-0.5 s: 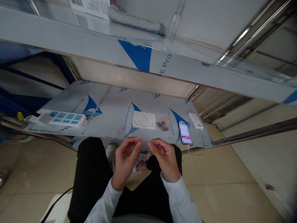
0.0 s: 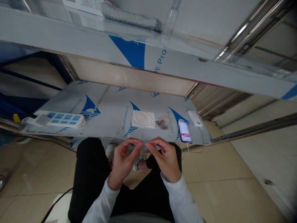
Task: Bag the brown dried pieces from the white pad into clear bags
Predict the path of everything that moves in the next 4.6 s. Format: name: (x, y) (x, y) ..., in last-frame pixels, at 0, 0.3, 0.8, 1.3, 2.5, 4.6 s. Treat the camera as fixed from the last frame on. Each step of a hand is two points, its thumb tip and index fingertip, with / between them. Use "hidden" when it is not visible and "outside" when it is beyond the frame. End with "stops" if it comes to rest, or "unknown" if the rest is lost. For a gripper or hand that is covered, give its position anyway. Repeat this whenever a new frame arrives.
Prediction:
small clear zip bag: (144, 149) (144, 149) (144, 150) (143, 152) (154, 144) hidden
left hand: (141, 145)/(141, 144) (142, 147)/(142, 145) (142, 148)/(142, 147) (140, 148)/(139, 148) (147, 143)/(151, 143) (102, 146)/(104, 144)
right hand: (147, 145)/(147, 146) (148, 147)/(148, 146) (149, 148)/(148, 148) (148, 149)/(147, 148) (159, 135)/(159, 136) unknown

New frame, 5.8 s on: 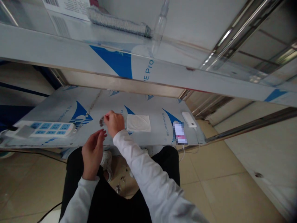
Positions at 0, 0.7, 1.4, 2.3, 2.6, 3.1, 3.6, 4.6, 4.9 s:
small clear zip bag: (106, 121) (136, 130) (128, 139) (129, 142) (132, 144) (138, 127) (136, 121) (158, 126) (157, 127)
left hand: (104, 135)/(103, 131) (133, 140)/(131, 135) (130, 140)/(130, 139) (126, 140)/(126, 142) (125, 141)/(125, 141) (118, 136)/(118, 139) (108, 140)/(109, 145) (109, 119)/(109, 119) (124, 133)/(123, 134)
right hand: (105, 116)/(106, 117) (132, 131)/(131, 131) (129, 136)/(127, 135) (132, 142)/(130, 131) (125, 154)/(128, 133) (133, 131)/(135, 124) (140, 124)/(137, 121) (156, 124)/(159, 120) (124, 132)/(123, 132)

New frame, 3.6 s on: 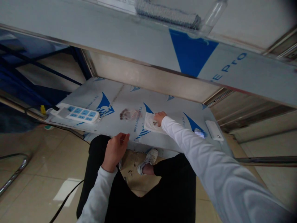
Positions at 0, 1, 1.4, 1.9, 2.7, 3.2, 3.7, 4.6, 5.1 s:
small clear zip bag: (155, 121) (180, 131) (183, 132) (183, 132) hidden hidden hidden hidden hidden
small clear zip bag: hidden hidden (146, 136) (152, 151) (158, 123) (155, 121) (176, 123) (180, 129) (180, 129)
small clear zip bag: hidden hidden hidden hidden hidden hidden hidden (156, 149) (144, 143)
left hand: (129, 135)/(128, 140) (130, 114)/(129, 114) (146, 132)/(144, 132) (151, 151)/(149, 154) (136, 126)/(135, 129) (136, 117)/(132, 115) unknown
right hand: (158, 125)/(155, 121) (177, 129)/(181, 124) (148, 131)/(145, 130) (157, 150)/(156, 151) (157, 129)/(157, 122) (158, 120)/(155, 121) (173, 124)/(177, 118) (158, 144)/(154, 145) (174, 129)/(178, 122)

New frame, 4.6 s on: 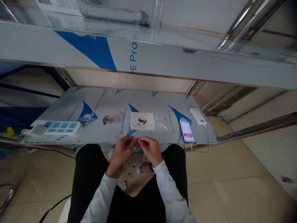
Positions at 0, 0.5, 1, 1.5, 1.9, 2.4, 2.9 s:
small clear zip bag: (163, 122) (163, 122) (166, 119) (165, 116) (146, 117) (148, 113) (160, 120)
small clear zip bag: (137, 146) (125, 143) (122, 144) (120, 141) (120, 141) (118, 142) (140, 144)
left hand: (137, 139)/(137, 142) (125, 137)/(123, 140) (122, 137)/(121, 140) (120, 137)/(119, 140) (118, 137)/(118, 141) (116, 137)/(117, 141) (136, 140)/(136, 142)
right hand: (138, 141)/(135, 142) (159, 123)/(163, 116) (164, 120)/(165, 117) (161, 118)/(162, 112) (149, 121)/(144, 116) (152, 117)/(149, 110) (146, 131)/(146, 130)

